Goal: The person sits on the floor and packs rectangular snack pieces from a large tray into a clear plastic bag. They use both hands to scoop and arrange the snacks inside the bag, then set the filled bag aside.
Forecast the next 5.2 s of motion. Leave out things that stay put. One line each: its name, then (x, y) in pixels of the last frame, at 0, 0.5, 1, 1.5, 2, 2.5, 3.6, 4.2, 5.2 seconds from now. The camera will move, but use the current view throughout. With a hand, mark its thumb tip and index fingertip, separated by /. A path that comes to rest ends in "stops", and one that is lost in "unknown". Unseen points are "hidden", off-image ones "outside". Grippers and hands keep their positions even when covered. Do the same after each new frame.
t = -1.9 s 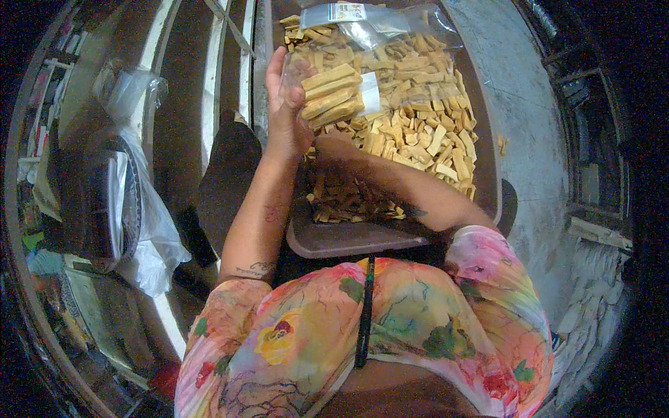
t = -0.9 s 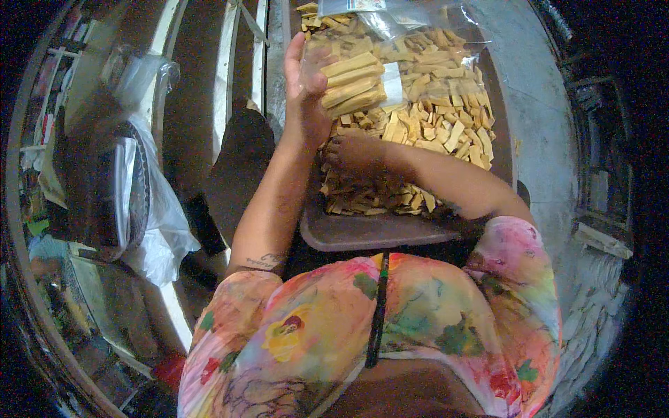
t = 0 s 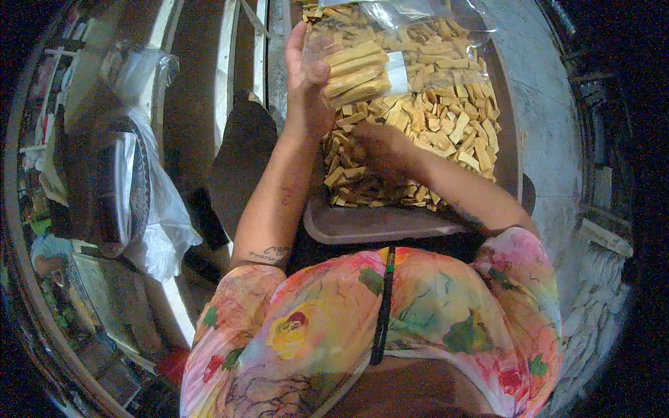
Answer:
clear plastic bag of snack sticks: (391, 61) (394, 61) (387, 60) (379, 55) (387, 33) (404, 58) (427, 94) (411, 74) (428, 91)
handful of rectangular snack sticks: hidden hidden hidden (349, 135) (468, 74) (487, 69) (424, 98) (393, 75) (411, 80)
left hand: (324, 68)/(301, 26) (324, 63)/(302, 26) (314, 63)/(296, 30) (306, 64)/(278, 32) (306, 13)/outside (332, 43)/(323, 23) (376, 70)/(378, 50) (404, 40)/(416, 46) (417, 53)/(418, 47)
right hand: (354, 152)/(348, 140) (333, 188)/(326, 176) (347, 198)/(339, 184) (357, 160)/(338, 144) (482, 79)/(449, 54) (508, 73)/(475, 45) (421, 106)/(405, 65) (408, 85)/(382, 53) (428, 95)/(402, 61)

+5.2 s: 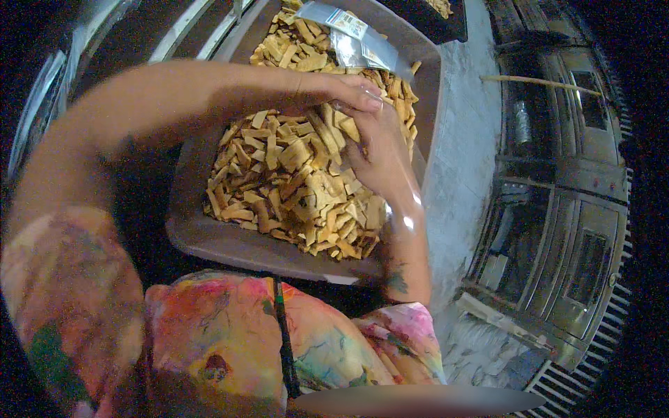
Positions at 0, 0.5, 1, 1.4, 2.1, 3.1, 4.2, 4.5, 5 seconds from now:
clear plastic bag of snack sticks: (353, 141) (350, 115) (341, 125) (340, 117) (331, 134) (324, 94) stops
handful of rectangular snack sticks: (343, 125) (338, 112) hidden hidden hidden hidden hidden hidden hidden
left hand: (363, 103)/(367, 98) (315, 89)/(327, 45) (288, 74)/(310, 48) (288, 92)/(308, 41) (302, 129)/(319, 60) (248, 41)/(272, 28) (253, 47)/(275, 33) stops
right hand: (353, 145)/(345, 103) (361, 153)/(359, 124) (340, 159)/(349, 121) (368, 145)/(379, 109) (341, 136)/(341, 109) (395, 111)/(403, 111) (398, 141)/(399, 143) (389, 145)/(396, 148) (389, 118)/(400, 122)

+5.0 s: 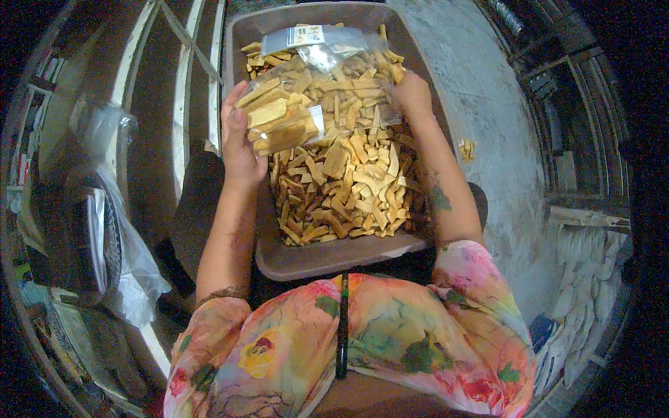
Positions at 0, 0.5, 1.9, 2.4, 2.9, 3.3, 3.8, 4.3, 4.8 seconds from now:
clear plastic bag of snack sticks: (316, 104) (319, 105) (312, 100) (313, 102) (316, 97) (320, 110) (319, 113) (330, 135) (322, 131)
handful of rectangular snack sticks: (396, 73) (393, 80) hidden hidden (399, 65) (356, 109) (335, 117) hidden hidden
left hand: (236, 108)/(245, 85) (238, 108)/(248, 85) (240, 105)/(244, 84) (242, 105)/(245, 84) (224, 105)/(246, 84) (225, 103)/(257, 86) (233, 101)/(262, 84) (268, 102)/(290, 95) (261, 102)/(284, 87)
right hand: (386, 87)/(398, 84) (382, 93)/(395, 75) (383, 131)/(363, 122) (385, 128)/(367, 119) (394, 90)/(385, 68) (368, 125)/(352, 86) (368, 112)/(359, 99) (344, 164)/(326, 149) (354, 145)/(333, 120)

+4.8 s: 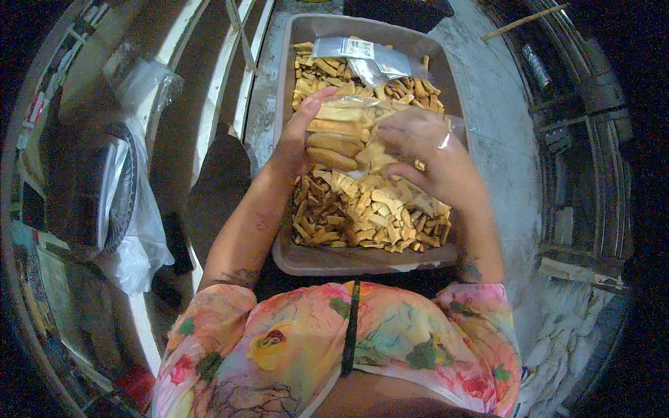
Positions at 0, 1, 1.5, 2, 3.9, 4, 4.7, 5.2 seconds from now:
clear plastic bag of snack sticks: (368, 141) (372, 145) (372, 148) (377, 139) (374, 144) (374, 144) (386, 155) (373, 144)
left hand: (318, 99)/(338, 92) (332, 112)/(345, 97) (332, 116)/(348, 99) (317, 105)/(334, 94) (325, 112)/(341, 107) (325, 111)/(340, 106) (344, 133)/(355, 107) (329, 112)/(339, 102)
right hand: (395, 161)/(383, 133) (374, 167)/(362, 140) (376, 166)/(348, 142) (406, 158)/(402, 128) (386, 166)/(380, 136) (389, 166)/(384, 138) (386, 159)/(376, 134) (404, 157)/(400, 137)

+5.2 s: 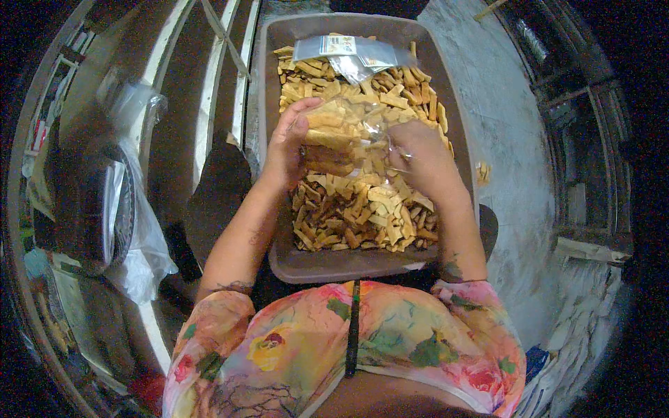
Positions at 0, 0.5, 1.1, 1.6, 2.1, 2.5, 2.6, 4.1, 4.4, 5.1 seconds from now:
clear plastic bag of snack sticks: (358, 141) (374, 158) (338, 119) (340, 118) (337, 111) (331, 107) (330, 106) (325, 97) hidden hidden
handful of rectangular snack sticks: hidden hidden hidden hidden hidden hidden hidden (369, 93) (372, 120) (351, 121)
left hand: (304, 116)/(319, 103) (331, 152)/(338, 107) (270, 108)/(293, 98) (278, 105)/(300, 104) (268, 104)/(293, 101) (261, 104)/(289, 101) stops
right hand: (393, 151)/(386, 131) (370, 154)/(356, 122) (390, 116)/(390, 108) (401, 106)/(399, 97) (406, 118)/(406, 116) (396, 128)/(390, 120) (394, 132)/(391, 124) (363, 110)/(360, 93) (365, 107)/(350, 104) (353, 121)/(347, 109)

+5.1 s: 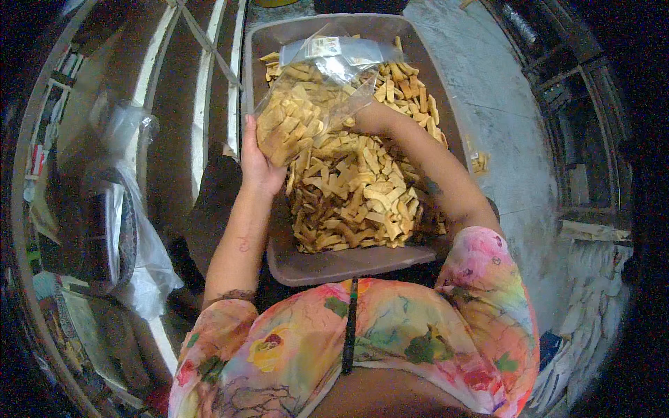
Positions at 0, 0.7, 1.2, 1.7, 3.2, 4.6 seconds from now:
clear plastic bag of snack sticks: hidden (311, 100) (317, 104) (328, 107) (347, 143) (345, 157)
handful of rectangular snack sticks: (343, 121) hidden hidden (413, 61) (333, 148) (328, 161)
right hand: (344, 121)/(338, 109) (344, 120)/(343, 119) (329, 152)/(327, 143) (408, 90)/(396, 73) (352, 155)/(327, 127) (343, 161)/(338, 149)

